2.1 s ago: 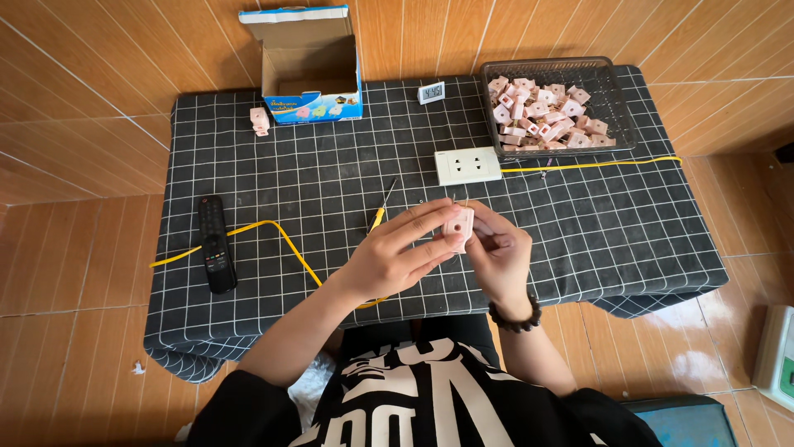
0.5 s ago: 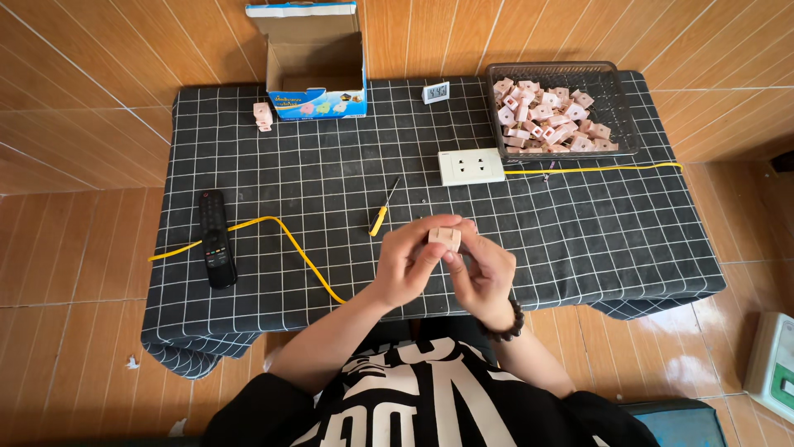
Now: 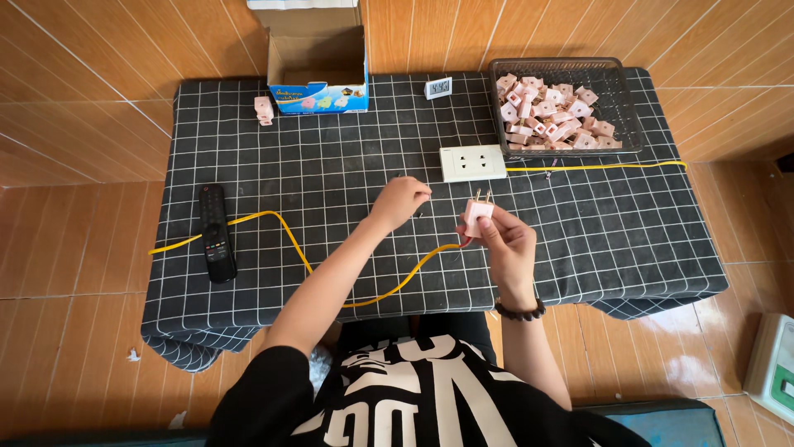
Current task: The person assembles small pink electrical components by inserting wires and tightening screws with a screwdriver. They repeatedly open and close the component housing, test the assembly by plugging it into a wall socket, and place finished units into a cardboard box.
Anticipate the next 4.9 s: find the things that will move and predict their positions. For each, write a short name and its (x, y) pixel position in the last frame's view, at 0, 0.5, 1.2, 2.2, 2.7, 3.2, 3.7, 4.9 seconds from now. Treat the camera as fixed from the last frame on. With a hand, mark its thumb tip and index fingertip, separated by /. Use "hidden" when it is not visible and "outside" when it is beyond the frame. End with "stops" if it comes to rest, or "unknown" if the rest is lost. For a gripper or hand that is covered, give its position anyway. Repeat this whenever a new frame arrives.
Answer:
pink plug housing: (478, 217) (472, 221) (464, 223) (467, 210) (467, 213) (471, 213) (462, 212) (447, 217)
left hand: (431, 196)/(435, 195) (425, 201)/(418, 202) (452, 217)/(465, 220) (420, 227)/(424, 218) (418, 217)/(417, 215) (422, 197)/(421, 200) (434, 213)/(443, 206) (386, 230)/(378, 202)
right hand: (481, 218)/(476, 203) (473, 222)/(471, 203) (471, 223)/(466, 209) (464, 218)/(460, 209) (464, 222)/(460, 210) (469, 222)/(465, 210) (457, 221)/(456, 209) (442, 224)/(440, 212)

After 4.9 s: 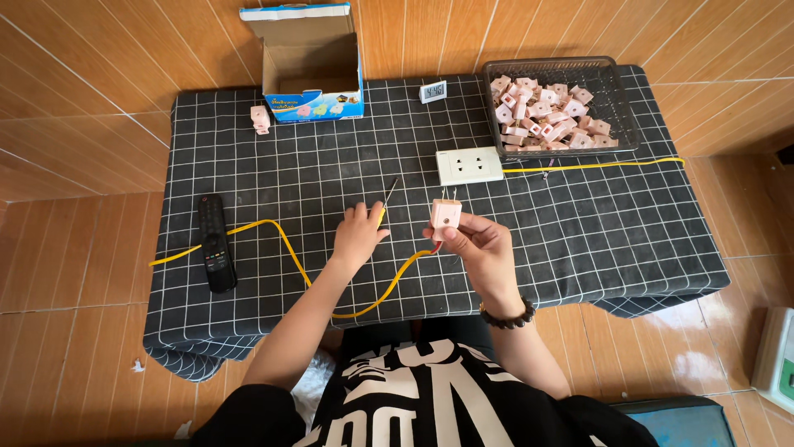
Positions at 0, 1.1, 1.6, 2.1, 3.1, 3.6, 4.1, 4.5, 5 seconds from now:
pink plug housing: (445, 217) (445, 211) (442, 208) (442, 207) (440, 206) stops
yellow-handled screwdriver: (381, 216) (385, 253) (389, 249) (414, 233) (403, 239) (402, 241) (415, 238) (416, 238) (414, 229)
left hand: (386, 232)/(378, 204) (388, 270)/(398, 266) (392, 254)/(411, 243) (414, 251)/(475, 237) (408, 241)/(461, 215) (403, 246)/(445, 213) (428, 266)/(498, 254) (405, 252)/(468, 226) (416, 243)/(468, 216)

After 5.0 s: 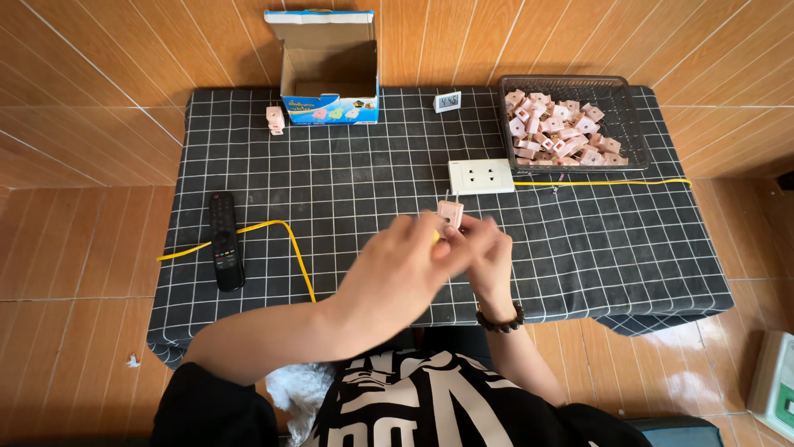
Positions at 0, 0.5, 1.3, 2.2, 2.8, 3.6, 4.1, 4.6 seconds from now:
pink plug housing: (449, 215) (455, 215) (477, 206) (451, 179) (474, 164) (474, 187) (476, 185) (496, 176)
yellow-handled screwdriver: (437, 236) (396, 225) (363, 216) stops
yellow cable with plug prongs: (295, 247) (298, 247) (303, 241) (305, 243) (313, 232) (314, 239) (316, 237) (330, 230)
white socket block: (481, 176) (481, 176) (481, 176) (481, 176) (488, 171) (487, 190) stops
left hand: (433, 249)/(488, 226) (420, 244)/(492, 242) (361, 214)/(363, 194) (475, 184)/(469, 162) (485, 173)/(478, 161) (484, 195)/(473, 183) (487, 195)/(477, 181) (508, 187)/(498, 179)
right hand: (447, 226)/(441, 221) (448, 228)/(446, 216) (482, 206)/(477, 202) (474, 194)/(463, 202) (465, 206)/(510, 177) (470, 224)/(504, 195) (471, 223)/(486, 196) (472, 224)/(486, 199)

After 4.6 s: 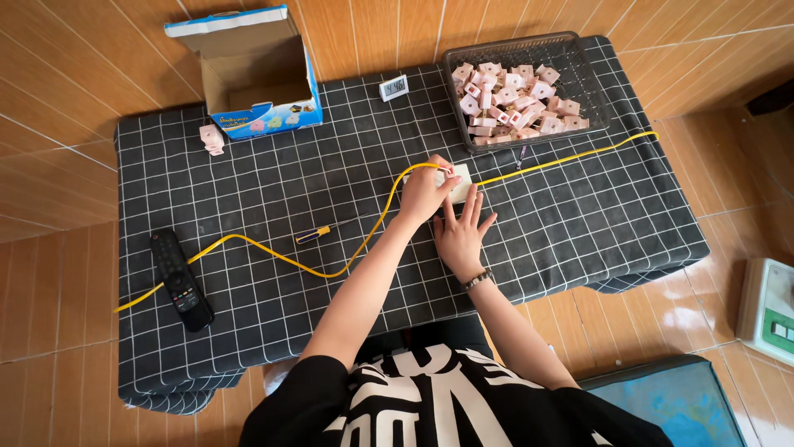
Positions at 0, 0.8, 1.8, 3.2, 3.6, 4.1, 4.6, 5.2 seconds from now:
pink plug housing: (448, 170) (452, 173) (452, 173) (440, 205) (438, 209) (434, 216) (431, 222) (429, 223)
yellow-handled screwdriver: (316, 232) (316, 232) (316, 232) (316, 232) (316, 232) (326, 227) (358, 287) (371, 281)
yellow cable with plug prongs: (283, 257) (284, 256) (279, 255) (269, 278) (269, 276) (262, 277) stops
left hand: (461, 180)/(450, 172) (463, 182)/(450, 171) (462, 182)/(450, 171) (429, 222)/(429, 220) (365, 234)/(369, 225) (315, 231)/(320, 216) (365, 292)/(363, 277) (377, 289)/(374, 273)
right hand: (434, 220)/(444, 193) (435, 219)/(444, 196) (435, 220)/(444, 195) (440, 211)/(430, 205) (447, 216)/(426, 219) (434, 225)/(425, 235) (430, 235)/(420, 230) (424, 237)/(419, 223)

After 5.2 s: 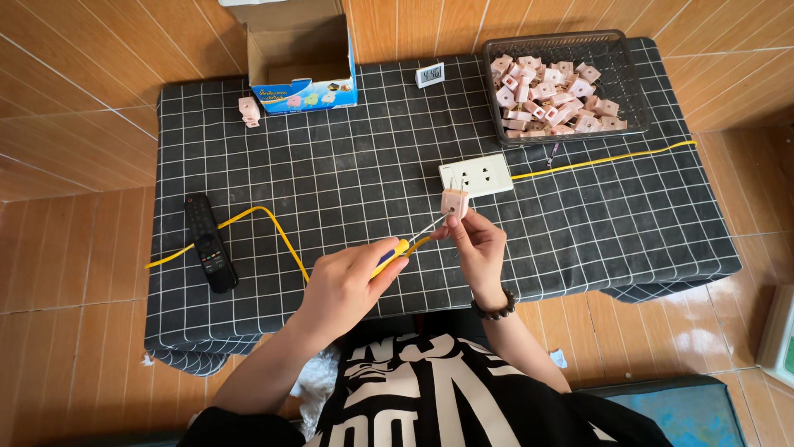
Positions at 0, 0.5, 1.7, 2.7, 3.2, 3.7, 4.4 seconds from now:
pink plug housing: (454, 205) (446, 200) (408, 205) (420, 199) (416, 200) (419, 201) (424, 199)
yellow-handled screwdriver: (395, 252) (398, 244) (365, 210) (374, 211) (375, 214) (380, 206) (382, 205)
yellow cable with plug prongs: (290, 246) (292, 247) (283, 258) (282, 258) (284, 262) stops
left hand: (401, 260)/(400, 243) (402, 250)/(410, 234) (364, 202)/(358, 203) (382, 219)/(381, 207) (373, 226)/(386, 203) (377, 204)/(377, 199) (382, 213)/(392, 188)
right hand: (448, 218)/(444, 205) (442, 213)/(434, 214) (406, 216)/(405, 207) (417, 209)/(416, 201) (414, 210)/(411, 204) (417, 209)/(420, 199) (421, 208)/(421, 201)

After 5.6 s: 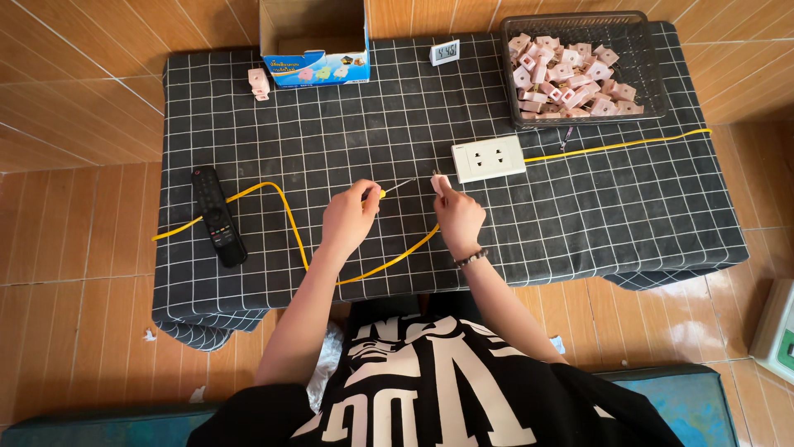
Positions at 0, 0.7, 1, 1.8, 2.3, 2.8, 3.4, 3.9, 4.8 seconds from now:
pink plug housing: (442, 186) (465, 185) (470, 183) (443, 184) (441, 199) (435, 201) (441, 201) (445, 206) (444, 226)
pink plug cover half: hidden hidden hidden hidden hidden (430, 200) (393, 204) (384, 201) (384, 201)
yellow-handled screwdriver: (380, 195) (385, 200) (376, 201) (364, 195) (362, 203) stops
yellow cable with plug prongs: (300, 245) (302, 244) (302, 244) (290, 249) (287, 245) stops
left hand: (377, 192)/(380, 192) (383, 207)/(385, 197) (373, 209)/(376, 198) (364, 201)/(367, 191) (431, 218)/(442, 195) (428, 218)/(435, 201) (406, 206)/(405, 200) (422, 205)/(427, 205) (431, 225)/(431, 214)
right hand: (439, 197)/(440, 181) (466, 190)/(464, 188) (471, 191)/(460, 191) (446, 190)/(438, 191) (444, 206)/(433, 197) (440, 211)/(431, 204) (443, 211)/(435, 197) (446, 215)/(443, 202) (452, 202)/(449, 193)

